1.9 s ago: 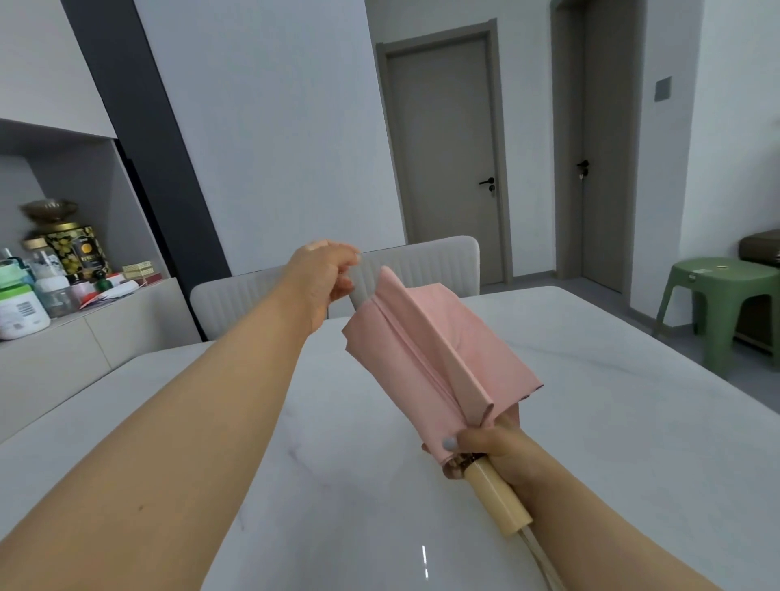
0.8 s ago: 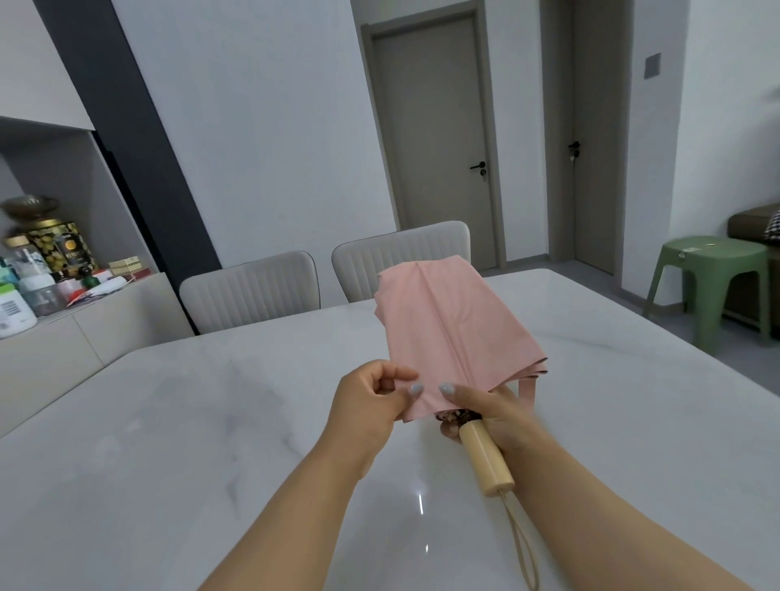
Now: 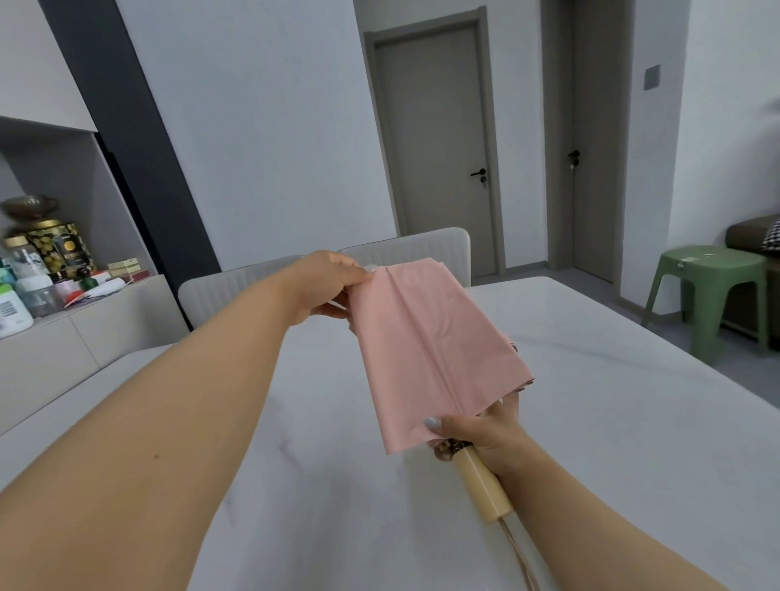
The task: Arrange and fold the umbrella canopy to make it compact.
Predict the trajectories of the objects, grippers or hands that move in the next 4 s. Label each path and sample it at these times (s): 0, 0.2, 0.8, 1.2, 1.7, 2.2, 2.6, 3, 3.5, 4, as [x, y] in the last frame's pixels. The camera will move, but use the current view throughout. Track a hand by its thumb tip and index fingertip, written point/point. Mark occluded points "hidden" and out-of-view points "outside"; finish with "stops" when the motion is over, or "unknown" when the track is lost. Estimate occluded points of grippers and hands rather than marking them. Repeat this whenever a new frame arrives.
pink folding umbrella: [436, 372] [435, 372] [429, 377] [426, 384] [427, 380] [418, 380] [430, 375] [425, 373] [426, 369] [423, 379]
left hand: [375, 270]/[362, 285] [367, 271]/[340, 282] [350, 334]/[347, 314] [379, 344]/[384, 355] [402, 379]/[424, 383] [421, 434]/[421, 409] [357, 363]/[340, 343] [367, 245]/[361, 296] [367, 242]/[354, 259] [369, 281]/[357, 284]
right hand: [419, 431]/[443, 397] [424, 433]/[443, 388] [415, 436]/[427, 411] [414, 444]/[415, 408] [421, 435]/[410, 402] [426, 448]/[396, 428] [423, 446]/[432, 384] [425, 453]/[441, 449] [428, 449]/[434, 428] [426, 456]/[432, 437]

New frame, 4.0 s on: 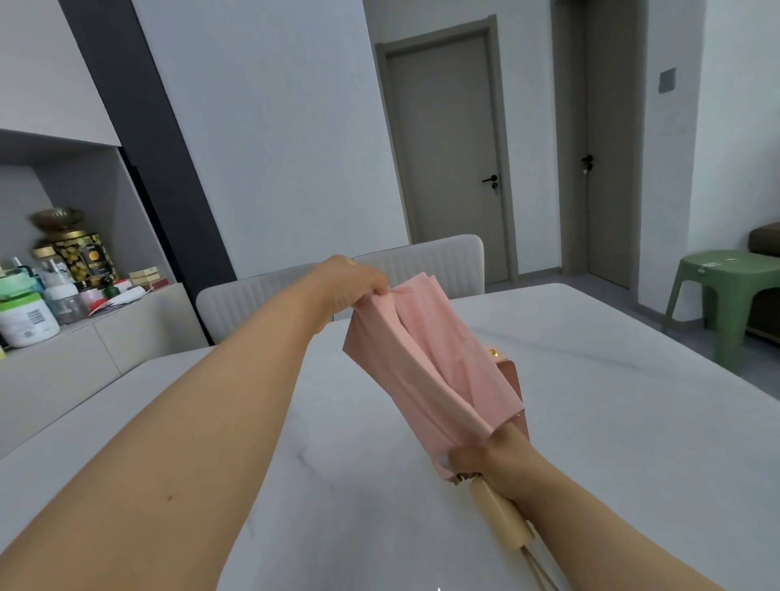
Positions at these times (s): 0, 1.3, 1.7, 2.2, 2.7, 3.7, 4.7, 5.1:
pink folding umbrella: [441, 388] [438, 391] [443, 391] [453, 384] [463, 380] [441, 392] [443, 390] [429, 390]
left hand: [387, 289]/[374, 292] [378, 286]/[378, 286] [375, 278]/[376, 278] [420, 382]/[400, 402] [424, 436]/[422, 417] [363, 301]/[352, 316] [421, 341]/[377, 315] [412, 357]/[425, 365]
right hand: [446, 466]/[452, 447] [448, 470]/[452, 439] [445, 466]/[444, 437] [437, 443]/[430, 421] [452, 407]/[442, 406] [443, 457]/[445, 418] [435, 466]/[424, 458] [428, 465]/[422, 422]

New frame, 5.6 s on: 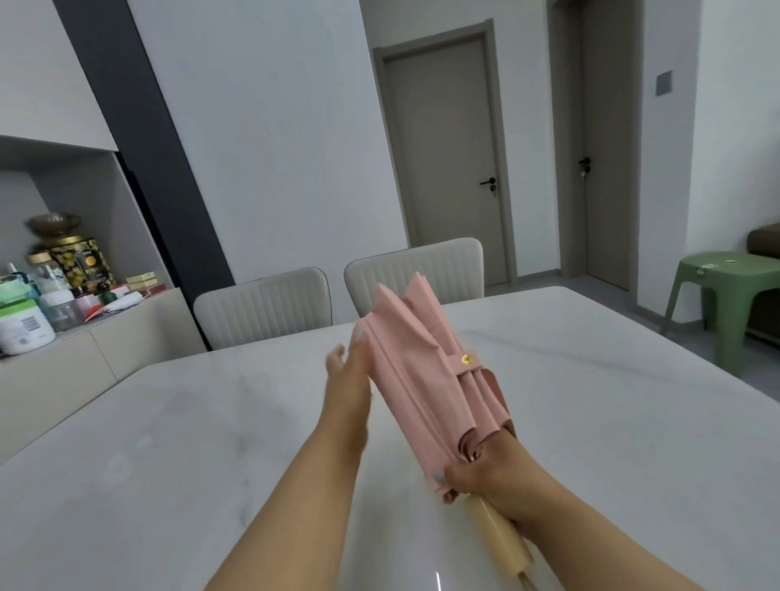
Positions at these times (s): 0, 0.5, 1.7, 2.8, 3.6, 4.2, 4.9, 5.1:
pink folding umbrella: [439, 395] [431, 396] [391, 397] [386, 390] [382, 384] [381, 389] [391, 384] [382, 389]
left hand: [363, 329]/[362, 336] [351, 286]/[352, 298] [368, 375]/[381, 366] [388, 360]/[418, 361] [387, 356]/[418, 362] [377, 363]/[408, 365] [404, 373]/[424, 366] [391, 375]/[421, 364]
right hand: [434, 482]/[441, 467] [440, 488]/[435, 445] [419, 456]/[423, 486] [406, 464]/[422, 479] [405, 467]/[414, 478] [402, 459]/[396, 482] [406, 466]/[397, 480] [460, 405]/[450, 437]

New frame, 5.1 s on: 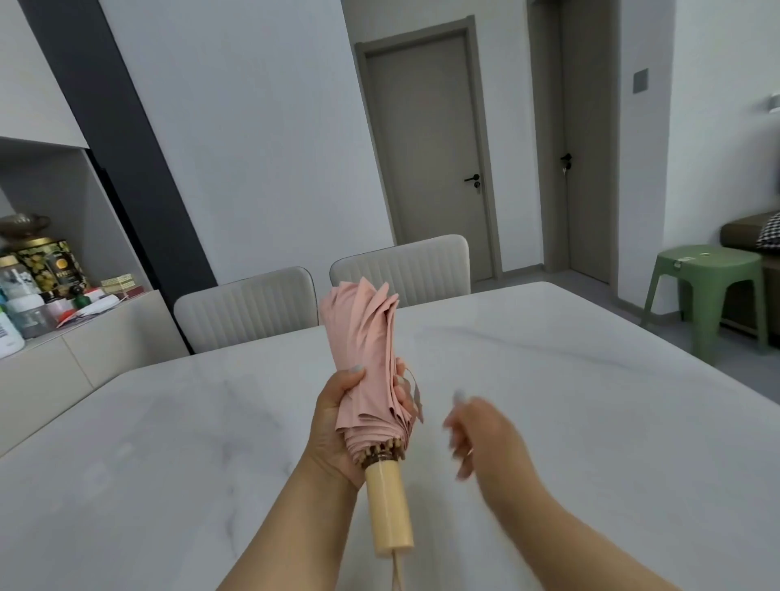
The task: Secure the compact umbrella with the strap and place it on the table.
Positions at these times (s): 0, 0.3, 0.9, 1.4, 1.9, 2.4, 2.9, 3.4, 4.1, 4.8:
pink folding umbrella: [369, 392] [376, 402] [368, 406] [401, 435] [406, 430] [433, 461] [421, 455] [437, 465] [447, 477] [452, 482]
left hand: [379, 378]/[409, 365] [391, 399]/[427, 393] [369, 408]/[412, 406] [415, 459]/[417, 441] [407, 452]/[414, 434] [444, 495]/[444, 464] [429, 479]/[436, 451] [439, 486]/[453, 439] [447, 497]/[454, 460] [450, 500]/[460, 461]
right hand: [449, 405]/[440, 438] [432, 369]/[413, 400] [454, 417]/[466, 437] [447, 476]/[446, 457] [453, 443]/[444, 460] [444, 465]/[436, 472] [449, 466]/[453, 472] [461, 462]/[450, 455] [448, 467]/[445, 475] [446, 467]/[454, 470]

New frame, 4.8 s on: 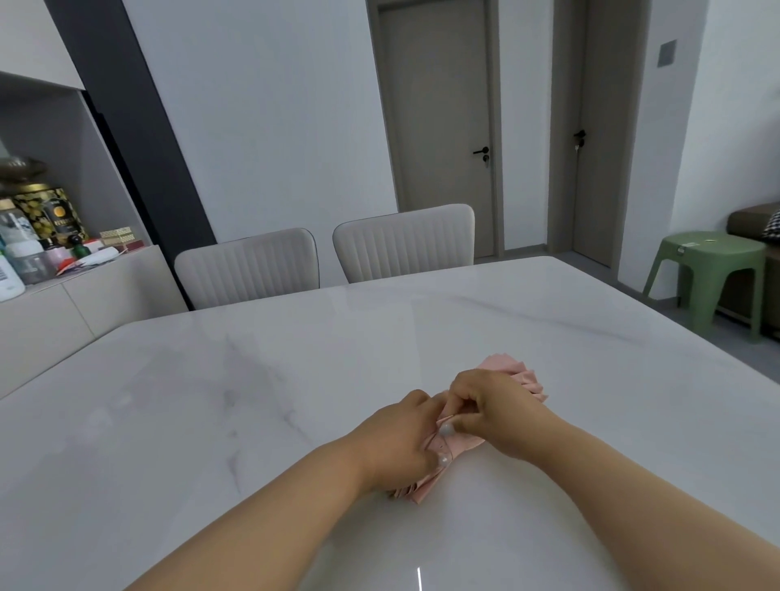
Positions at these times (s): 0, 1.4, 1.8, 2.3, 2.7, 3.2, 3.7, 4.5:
pink folding umbrella: [448, 433] [449, 431] [447, 429] [450, 429] [446, 429] [443, 424] [434, 411] [442, 425]
left hand: [446, 449]/[457, 414] [448, 453]/[434, 413] [452, 454]/[428, 379] [449, 450]/[438, 382] [442, 439]/[437, 414] [445, 461]/[433, 424] [431, 428]/[423, 397] [432, 458]/[431, 412]
right hand: [444, 419]/[451, 421] [429, 411]/[451, 414] [438, 414]/[451, 415] [440, 409]/[450, 414] [437, 409]/[448, 416] [459, 420]/[441, 429] [450, 431]/[436, 437] [442, 407]/[440, 409]

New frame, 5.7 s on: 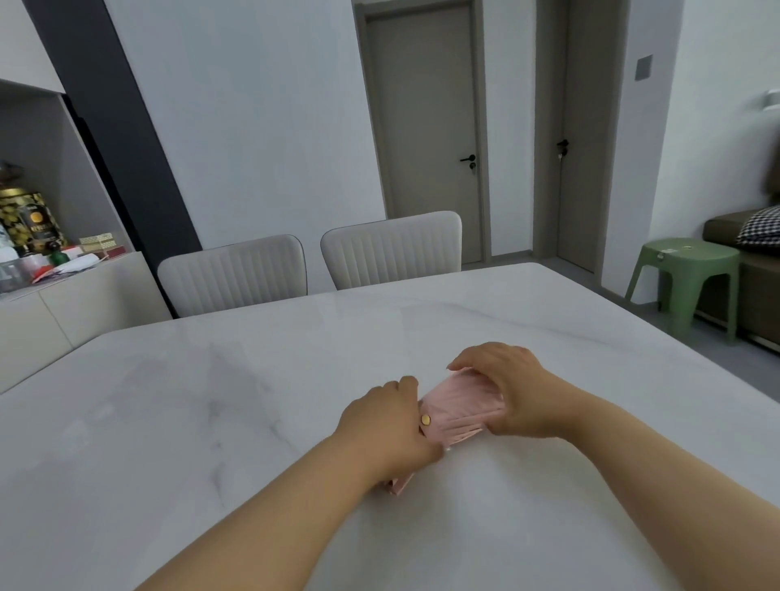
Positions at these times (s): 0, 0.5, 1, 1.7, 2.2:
pink folding umbrella: [441, 418] [416, 384] [297, 386] [70, 407] outside
left hand: [436, 435]/[413, 391] [430, 410]/[424, 394] [290, 422]/[274, 392] [41, 434]/[27, 419] outside
right hand: [482, 419]/[450, 370] [451, 333]/[454, 305] [342, 316]/[357, 319] [132, 349]/[136, 358] outside

